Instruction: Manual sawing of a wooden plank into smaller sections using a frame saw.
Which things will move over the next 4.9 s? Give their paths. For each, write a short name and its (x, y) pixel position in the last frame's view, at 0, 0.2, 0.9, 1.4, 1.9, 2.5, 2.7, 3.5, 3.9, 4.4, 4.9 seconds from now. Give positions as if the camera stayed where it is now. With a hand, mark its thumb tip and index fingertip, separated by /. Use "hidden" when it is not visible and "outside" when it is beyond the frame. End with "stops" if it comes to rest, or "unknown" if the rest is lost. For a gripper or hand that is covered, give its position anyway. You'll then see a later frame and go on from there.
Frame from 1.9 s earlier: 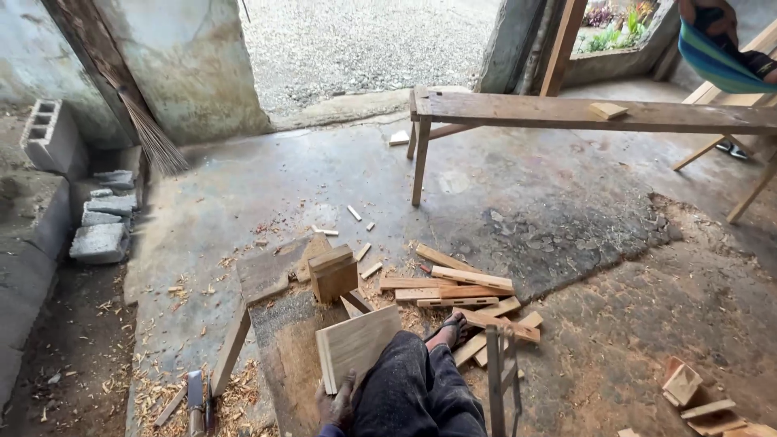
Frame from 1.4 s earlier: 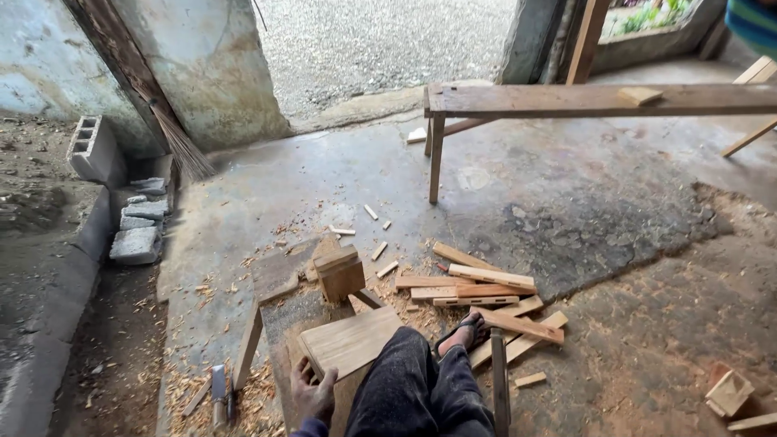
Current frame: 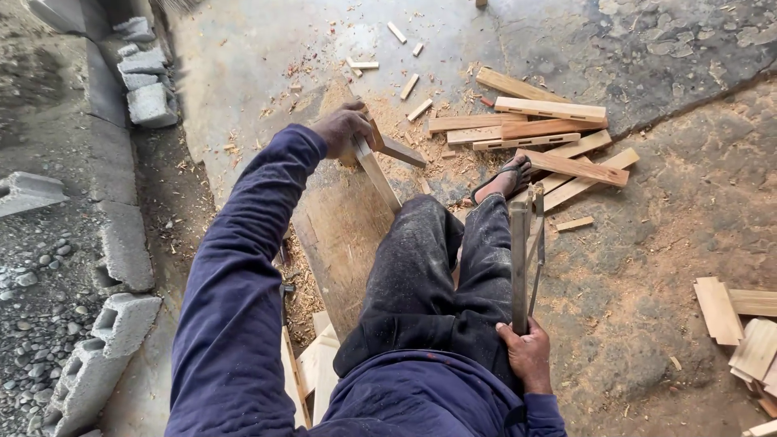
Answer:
wooden frame saw: (524, 255) (516, 261) (523, 259) (524, 263) (525, 268) (534, 272) (535, 273) (527, 132) (472, 125) (458, 128) (466, 145)
left hand: (352, 156)/(372, 145) (342, 148)/(369, 145) (342, 141)/(354, 145) (349, 126)/(365, 128) (341, 125)/(359, 123) (358, 152)/(372, 125) (378, 171)/(366, 117) (373, 162)/(351, 142) (354, 149)/(352, 142) stops
right hand: (500, 325)/(508, 327) (500, 335)/(509, 338) (504, 331)/(513, 336) (506, 337)/(515, 342) (507, 342)/(516, 347) (512, 344)/(520, 349) (514, 344)/(522, 349) (488, 312)/(499, 310) (443, 287)/(446, 285) (444, 278)/(440, 280) (478, 346)/(474, 344)

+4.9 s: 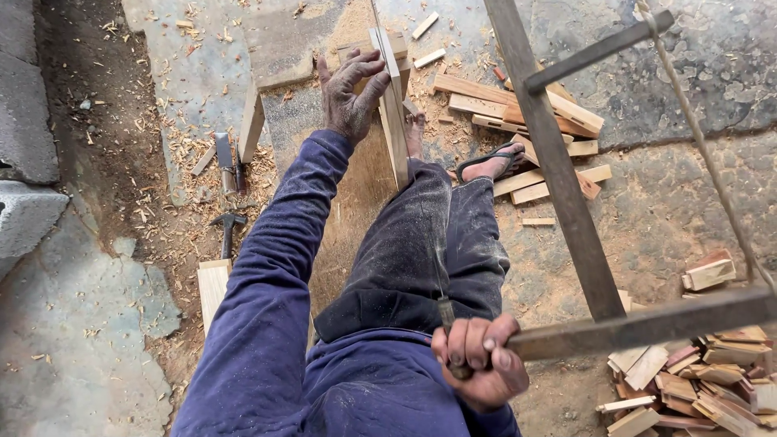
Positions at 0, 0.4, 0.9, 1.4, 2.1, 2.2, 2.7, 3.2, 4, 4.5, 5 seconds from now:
pale wide wooden plank: (392, 109) (392, 110) (393, 98) stops
wooden frame saw: (543, 127) (524, 63) (525, 73) (504, 25) (529, 90) (517, 61) (500, 40) (491, 25) (487, 12) (509, 61) outside
left hand: (386, 77)/(385, 68) (381, 84)/(377, 63) (417, 119)/(369, 65) (411, 115)/(373, 66) (411, 115)/(368, 62) (411, 116)/(368, 63) (409, 114)/(368, 66) (409, 117)/(368, 67) (409, 117)/(370, 74) (408, 116)/(365, 66) (409, 121)/(369, 75)
right hand: (499, 347)/(491, 342) (463, 196)/(459, 203) (468, 246)/(466, 256) (462, 160)/(453, 176) (505, 337)/(492, 339) (485, 252)/(472, 277) (474, 194)/(457, 220) (477, 152)/(448, 174) (463, 132)/(441, 152) (501, 247)/(480, 270) (452, 97)/(433, 120)

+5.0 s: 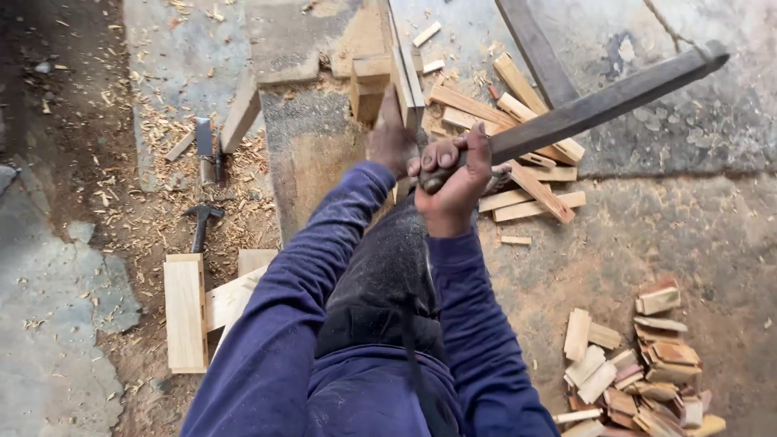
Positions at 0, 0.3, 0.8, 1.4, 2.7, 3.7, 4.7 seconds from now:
pale wide wooden plank: (408, 106) (408, 116) (410, 112) (406, 109) (411, 120) stops
wooden frame saw: (532, 42) (534, 73) (534, 48) (529, 47) (501, 33) (500, 25) (510, 49)
left hand: (418, 133)/(385, 80) (420, 135)/(380, 81) (421, 140)/(384, 80) (421, 141)/(382, 81) (429, 155)/(386, 101) stops
right hand: (486, 131)/(463, 148) (500, 188)/(474, 217) (491, 166)/(469, 194) (480, 171)/(460, 196) (487, 126)/(464, 148) (487, 112)/(461, 139) (508, 175)/(477, 198)

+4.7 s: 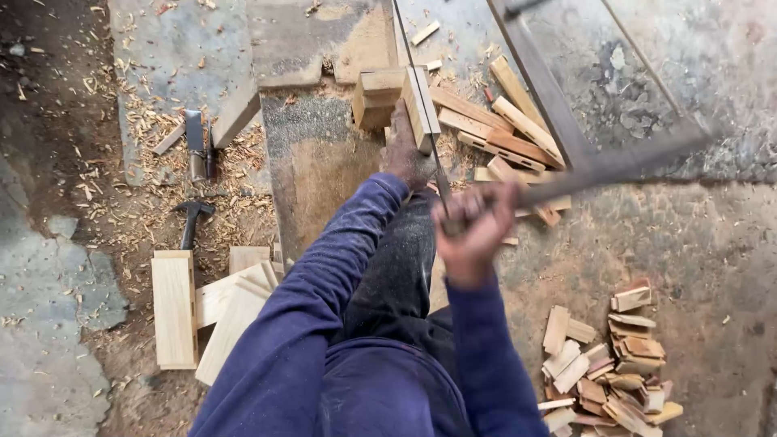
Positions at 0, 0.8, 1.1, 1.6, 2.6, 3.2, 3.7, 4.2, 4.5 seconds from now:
pale wide wooden plank: (419, 124) (420, 126) (418, 122) (418, 122) (421, 127) (421, 127) (417, 130) (418, 128) (398, 148)
wooden frame saw: (537, 73) (562, 154) (541, 93) (542, 75) (554, 130) (559, 153) (532, 77) (527, 86) (492, 47)
left hand: (434, 160)/(393, 103) (432, 154)/(394, 100) (431, 146)/(393, 99) (428, 155)/(395, 98) (430, 164)/(396, 102) (430, 166)/(397, 101) (434, 158)/(392, 101) (441, 166)/(396, 105) (313, 215)/(279, 186)
right hand: (522, 198)/(490, 218) (551, 364)/(522, 372) (505, 217)/(477, 237) (493, 165)/(468, 182) (524, 325)/(509, 343) (530, 354)/(513, 367) (484, 172)/(465, 189) (502, 205)/(494, 232) (487, 147)/(476, 170)

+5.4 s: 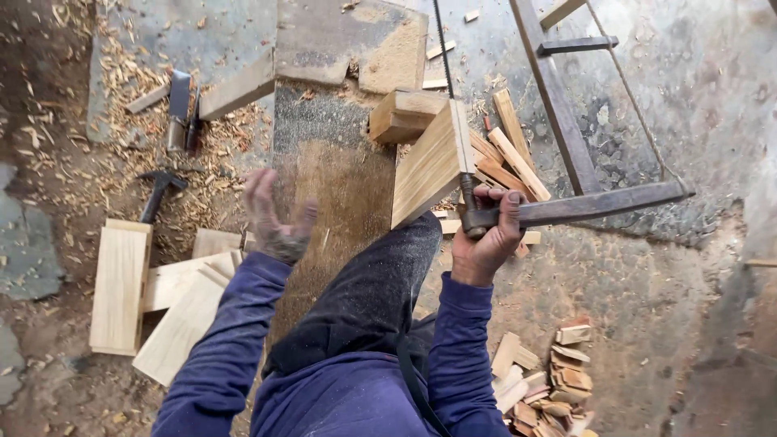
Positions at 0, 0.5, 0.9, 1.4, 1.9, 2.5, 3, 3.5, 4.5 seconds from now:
pale wide wooden plank: (431, 164) (440, 156) (450, 141) (447, 135) (445, 141) (443, 138) (445, 137) (446, 140) (448, 146)
wooden frame saw: (555, 87) (580, 104) (602, 198) (603, 174) (578, 100) (592, 142) (593, 172) (585, 181) (599, 175)
left hand: (315, 202)/(278, 172) (446, 189)/(418, 133) (446, 185)/(425, 123) (444, 185)/(423, 118) (443, 185)/(423, 116) (442, 176)/(424, 113) (439, 178)/(424, 114) stops
right hand: (517, 195)/(511, 194) (558, 206)/(530, 193) (589, 421)/(559, 421) (586, 337)/(555, 343) (559, 162)/(525, 170) (547, 236)/(522, 246) (540, 297)/(515, 308) (522, 315)/(508, 335) (545, 297)/(515, 296)

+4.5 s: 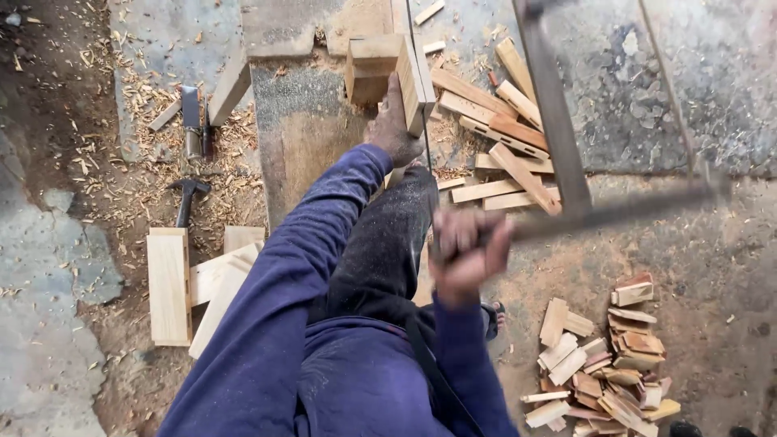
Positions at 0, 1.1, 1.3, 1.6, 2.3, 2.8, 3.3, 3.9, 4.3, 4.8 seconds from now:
pale wide wooden plank: (413, 101) (414, 101) (411, 95) (412, 98) (416, 99) (411, 94) (412, 99) (415, 116) (412, 138) (411, 133)
wooden frame saw: (548, 85) (536, 37) (543, 65) (546, 84) (511, 9) (548, 74) (509, 20) (540, 42) (551, 40) (568, 106)
left hand: (416, 144)/(384, 70) (417, 143)/(383, 69) (413, 146)/(383, 69) (418, 146)/(382, 70) (421, 143)/(384, 69) (420, 143)/(382, 67) (425, 134)/(384, 71) (408, 139)/(388, 71) (481, 91)/(440, 107) (473, 83)/(439, 101)
right hand: (511, 235)/(482, 241) (489, 152)/(468, 161) (512, 223)/(493, 247) (532, 262)/(511, 285) (509, 106)/(481, 123) (539, 247)/(506, 252) (512, 122)/(481, 141) (516, 151)/(486, 162) (526, 141)/(496, 150) (559, 315)/(532, 320)

